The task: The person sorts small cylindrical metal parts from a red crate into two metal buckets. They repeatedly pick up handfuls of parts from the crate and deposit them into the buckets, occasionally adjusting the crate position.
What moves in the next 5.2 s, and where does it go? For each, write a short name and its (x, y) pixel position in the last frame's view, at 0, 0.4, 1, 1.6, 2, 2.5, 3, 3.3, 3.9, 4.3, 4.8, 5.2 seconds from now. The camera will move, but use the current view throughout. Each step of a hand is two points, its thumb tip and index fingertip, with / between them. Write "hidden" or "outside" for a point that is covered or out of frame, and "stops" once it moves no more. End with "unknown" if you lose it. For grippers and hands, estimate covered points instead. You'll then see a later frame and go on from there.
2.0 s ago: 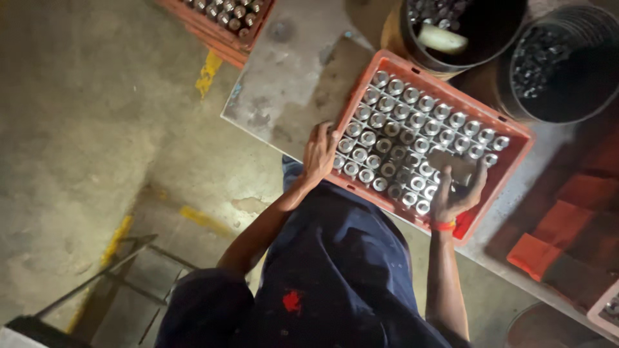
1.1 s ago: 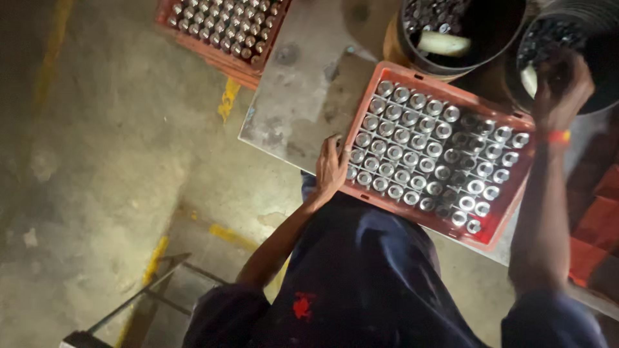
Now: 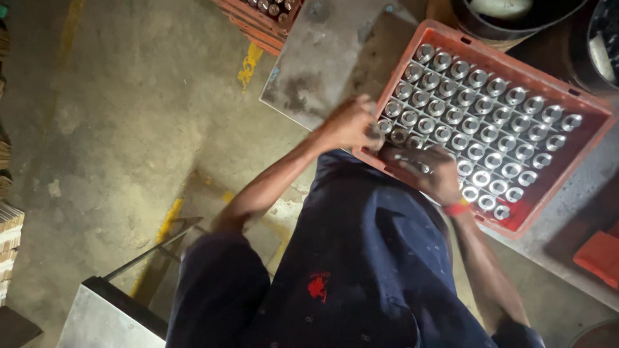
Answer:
steel cylinder: (373, 133) (378, 146) (390, 152) (390, 152) (390, 152) (390, 152) (390, 152) (390, 152) hidden hidden hidden hidden
steel cylinder: hidden hidden (403, 136) (450, 137) (403, 141) hidden hidden hidden hidden hidden hidden hidden
steel cylinder: hidden hidden hidden hidden hidden hidden hidden hidden (426, 94) (450, 118) (438, 103) hidden
left hand: (374, 142)/(371, 132) (379, 155)/(382, 141) (384, 133)/(381, 116) (390, 115)/(387, 114) (377, 147)/(392, 128) (398, 111)/(393, 92) (399, 115)/(399, 97) (385, 124)/(406, 103) (409, 84)/(409, 64) (409, 78)/(406, 71) (409, 96)/(415, 77) (409, 94)/(418, 75)
right hand: (405, 163)/(405, 152) (404, 163)/(410, 149) (405, 143)/(406, 134) (451, 128)/(446, 124) (392, 167)/(402, 137) (408, 120)/(408, 109) (441, 119)/(441, 117) (419, 131)/(422, 114) (419, 98)/(420, 88) (457, 95)/(461, 88) (433, 102)/(436, 91) (438, 92)/(441, 81)

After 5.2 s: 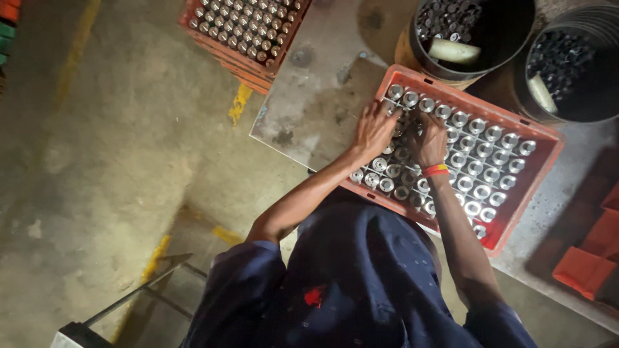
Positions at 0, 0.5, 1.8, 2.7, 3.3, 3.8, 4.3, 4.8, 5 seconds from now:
steel cylinder: (410, 99) (410, 99) (410, 99) (415, 102) (447, 105) (413, 98) stops
left hand: (386, 127)/(393, 111) (386, 111)/(388, 89) (385, 128)/(397, 106) (398, 104)/(401, 87) (400, 83)/(395, 74) (391, 112)/(408, 86) (435, 107)/(428, 93) (430, 113)/(429, 99) (417, 119)/(432, 103)
right hand: (411, 125)/(413, 116) (401, 115)/(404, 107) (421, 116)/(423, 105) (415, 113)/(419, 98) (478, 95)/(464, 91) (428, 113)/(429, 96) (443, 110)/(446, 102) (461, 115)/(475, 105) (445, 127)/(456, 113)

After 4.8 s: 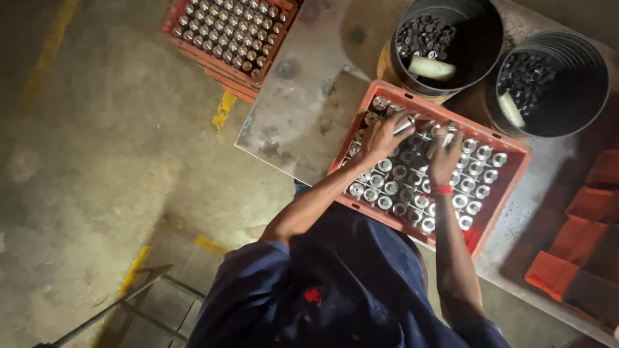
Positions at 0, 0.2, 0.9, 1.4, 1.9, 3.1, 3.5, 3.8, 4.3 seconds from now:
steel cylinder: hidden hidden (453, 147) (420, 144) hidden hidden hidden hidden hidden
steel cylinder: hidden hidden hidden hidden hidden (419, 181) (401, 174) hidden hidden
steel cylinder: hidden hidden hidden hidden hidden hidden hidden (408, 195) (423, 201)
left hand: (411, 126)/(409, 112) (398, 131)/(412, 116) (403, 119)/(402, 121) (397, 145)/(410, 133) (400, 150)/(390, 142) (391, 163)/(384, 152) (380, 184)/(389, 166) (375, 181)/(379, 169) (382, 171)/(378, 166)
right hand: (440, 128)/(452, 119) (425, 139)/(435, 126) (465, 144)/(466, 139) (418, 159)/(426, 144) (421, 162)/(430, 156) (433, 181)/(442, 176) (397, 190)/(409, 174) (403, 197)/(406, 189) (438, 197)/(439, 192)

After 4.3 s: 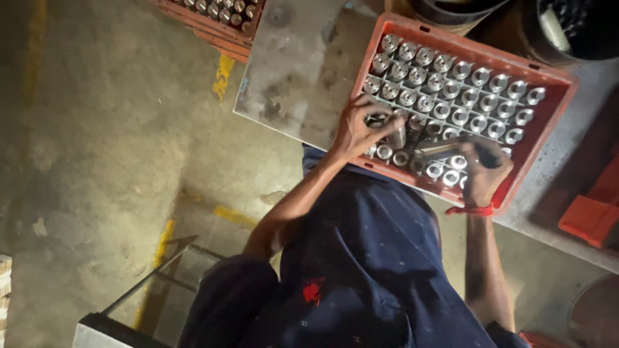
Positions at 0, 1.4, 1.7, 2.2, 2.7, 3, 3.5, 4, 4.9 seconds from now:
steel cylinder: hidden hidden hidden (435, 65) (449, 67) (438, 79) (448, 69) hidden hidden
steel cylinder: hidden hidden hidden hidden hidden hidden (437, 88) (450, 87) (438, 84)
steel cylinder: hidden hidden hidden hidden hidden hidden (466, 97) (506, 110) (456, 92)
left hand: (393, 123)/(389, 117) (391, 143)/(386, 133) (391, 161)/(392, 153) (443, 88)/(443, 72) (465, 69)/(456, 51) (452, 62)/(453, 61) (441, 88)/(442, 71) (456, 75)/(449, 68) (441, 109)/(431, 96)
right hand: (456, 145)/(458, 139) (432, 154)/(429, 145) (407, 166)/(405, 152) (472, 88)/(488, 67) (484, 78)/(496, 67) (495, 86)/(494, 77) (456, 97)/(467, 87) (531, 104)/(519, 90) (448, 117)/(456, 111)

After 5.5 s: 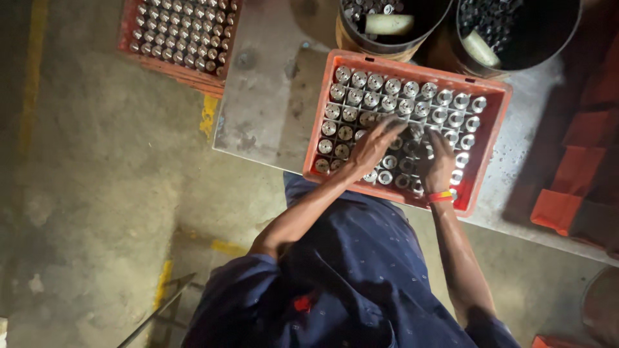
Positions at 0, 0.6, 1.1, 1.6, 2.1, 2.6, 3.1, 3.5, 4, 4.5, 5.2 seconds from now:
steel cylinder: hidden hidden hidden (400, 180) (404, 159) hidden hidden hidden hidden hidden hidden
left hand: (383, 140)/(400, 126) (396, 151)/(391, 139) (397, 176)/(407, 159) (401, 188)/(398, 169) (394, 144)/(398, 140) (381, 160)/(374, 154) (393, 175)/(392, 159) (388, 177)/(394, 165) (378, 185)/(389, 173) (393, 178)/(390, 172) (396, 174)/(402, 166)
right hand: (424, 149)/(429, 128) (421, 160)/(429, 151) (416, 179)/(428, 167) (418, 191)/(418, 178) (456, 163)/(459, 155) (423, 178)/(425, 165) (415, 173)/(429, 158) (416, 183)/(422, 172) (415, 175)/(421, 163) (433, 195)/(431, 184) (419, 188)/(418, 178)

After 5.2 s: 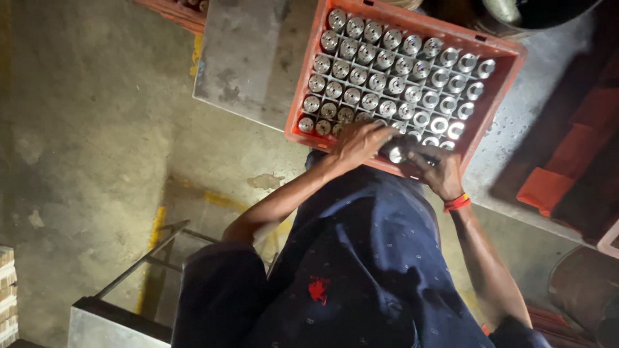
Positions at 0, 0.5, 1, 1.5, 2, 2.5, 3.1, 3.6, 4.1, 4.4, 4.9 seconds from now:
steel cylinder: hidden (467, 56) (523, 71) (466, 59) stops
steel cylinder: hidden hidden hidden hidden (490, 91) (452, 83) hidden hidden hidden hidden hidden
steel cylinder: hidden hidden hidden hidden hidden hidden (469, 113) (444, 105) hidden hidden hidden
steel cylinder: hidden hidden hidden hidden hidden hidden hidden hidden hidden (433, 118) (466, 133)
left hand: (388, 138)/(396, 130) (451, 48)/(448, 29) (454, 29)/(455, 45) (427, 75)/(441, 52) (441, 62)/(426, 47) (420, 93)/(439, 72) (426, 95)/(421, 81) (415, 114)/(430, 96) (417, 119)/(413, 103) (417, 117)/(411, 103) (413, 104)/(408, 88)
right hand: (410, 155)/(411, 144) (466, 60)/(474, 41) (539, 49)/(536, 41) (461, 83)/(467, 67) (515, 80)/(514, 73) (453, 107)/(463, 82) (494, 109)/(496, 103) (449, 127)/(458, 102) (439, 123)/(447, 100) (440, 123)/(451, 111) (484, 129)/(493, 121)

